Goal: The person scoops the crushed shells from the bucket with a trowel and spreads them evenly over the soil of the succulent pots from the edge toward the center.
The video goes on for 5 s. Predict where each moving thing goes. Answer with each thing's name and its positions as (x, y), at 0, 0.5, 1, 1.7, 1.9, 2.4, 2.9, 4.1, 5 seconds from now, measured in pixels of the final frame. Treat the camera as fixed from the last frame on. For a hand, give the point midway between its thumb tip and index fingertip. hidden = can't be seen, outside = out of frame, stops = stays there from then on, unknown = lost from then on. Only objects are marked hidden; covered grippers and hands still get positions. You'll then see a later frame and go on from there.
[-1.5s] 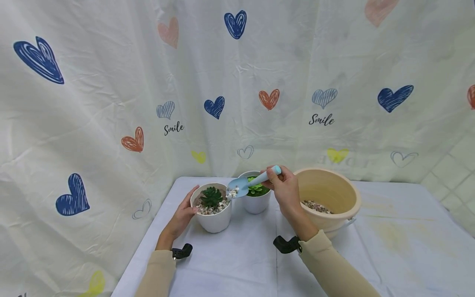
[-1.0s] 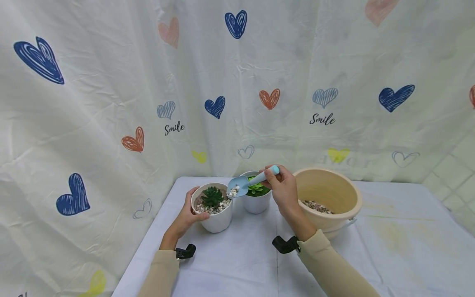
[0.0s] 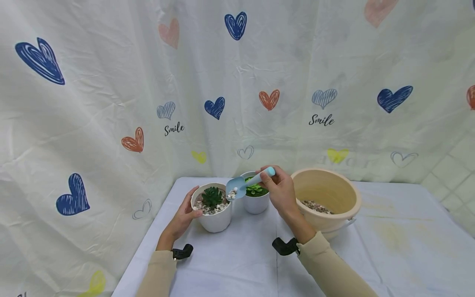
light blue trowel: (249, 182) (248, 183) (248, 183) (244, 184) (246, 182) (246, 182) (244, 183) (324, 175) (321, 189)
left hand: (206, 199) (207, 198) (209, 199) (209, 199) (209, 199) (206, 199) (204, 198) (199, 197) (286, 198)
right hand: (267, 172) (264, 172) (263, 174) (257, 175) (259, 174) (259, 175) (257, 177) (355, 168) (331, 180)

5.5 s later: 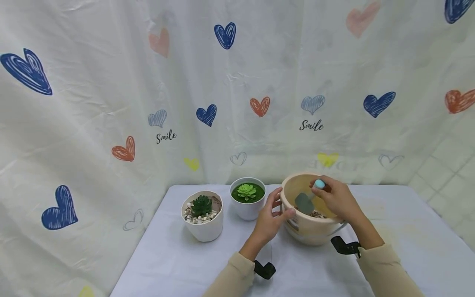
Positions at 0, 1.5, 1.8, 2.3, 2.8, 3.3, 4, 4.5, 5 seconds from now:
light blue trowel: (310, 196) (310, 198) (311, 196) (315, 192) (323, 191) (327, 190) (329, 189) (312, 181) (290, 180)
left hand: (295, 198) (295, 197) (295, 197) (294, 197) (294, 198) (294, 198) (292, 200) (258, 208) (204, 197)
right hand: (318, 187) (323, 183) (328, 179) (337, 176) (352, 178) (357, 179) (364, 178) (344, 170) (320, 168)

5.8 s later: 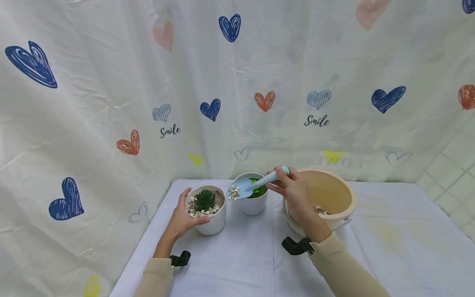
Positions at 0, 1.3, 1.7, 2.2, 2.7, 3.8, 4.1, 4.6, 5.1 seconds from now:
light blue trowel: (258, 184) (243, 187) (245, 185) (246, 183) (244, 184) (239, 184) (238, 184) (252, 179) (288, 173)
left hand: (205, 203) (204, 204) (203, 204) (203, 203) (201, 203) (200, 202) (200, 200) (198, 201) (196, 200)
right hand: (281, 169) (260, 171) (262, 171) (262, 170) (260, 171) (254, 176) (253, 177) (270, 171) (314, 165)

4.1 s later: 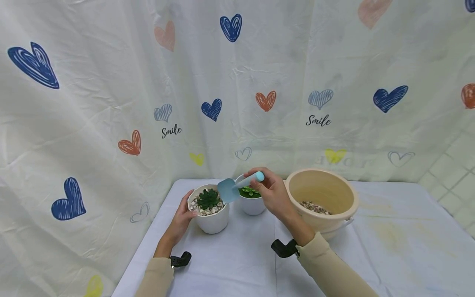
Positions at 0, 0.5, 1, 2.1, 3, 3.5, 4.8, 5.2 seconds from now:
light blue trowel: (240, 184) (254, 179) (290, 173) (335, 188) (314, 191) (312, 194) (317, 191) (320, 188)
left hand: (202, 200) (200, 201) (197, 200) (225, 187) (299, 191) stops
right hand: (254, 177) (271, 171) (316, 165) (352, 175) (322, 177) (319, 181) (336, 171) (341, 170)

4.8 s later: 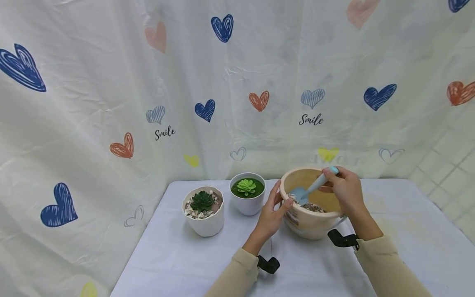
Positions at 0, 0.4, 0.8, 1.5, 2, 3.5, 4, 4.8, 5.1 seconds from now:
light blue trowel: (311, 189) (314, 186) (322, 185) (331, 185) (329, 182) (262, 185) (250, 189) (241, 190) (240, 190)
right hand: (329, 169) (334, 168) (350, 170) (365, 174) (363, 172) (288, 169) (273, 173) (260, 175) (258, 175)

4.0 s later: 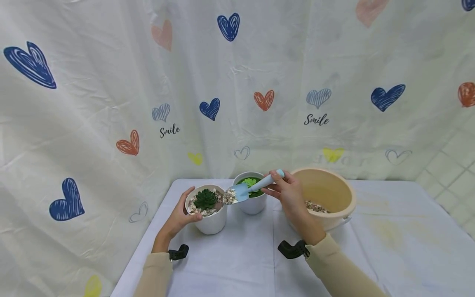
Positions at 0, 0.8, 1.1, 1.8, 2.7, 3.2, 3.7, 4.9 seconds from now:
light blue trowel: (253, 188) (245, 189) (244, 189) (246, 188) (246, 186) (248, 185) (247, 183) (240, 184)
right hand: (276, 173) (264, 174) (262, 174) (265, 173) (264, 171) (267, 171) (264, 170) (252, 177)

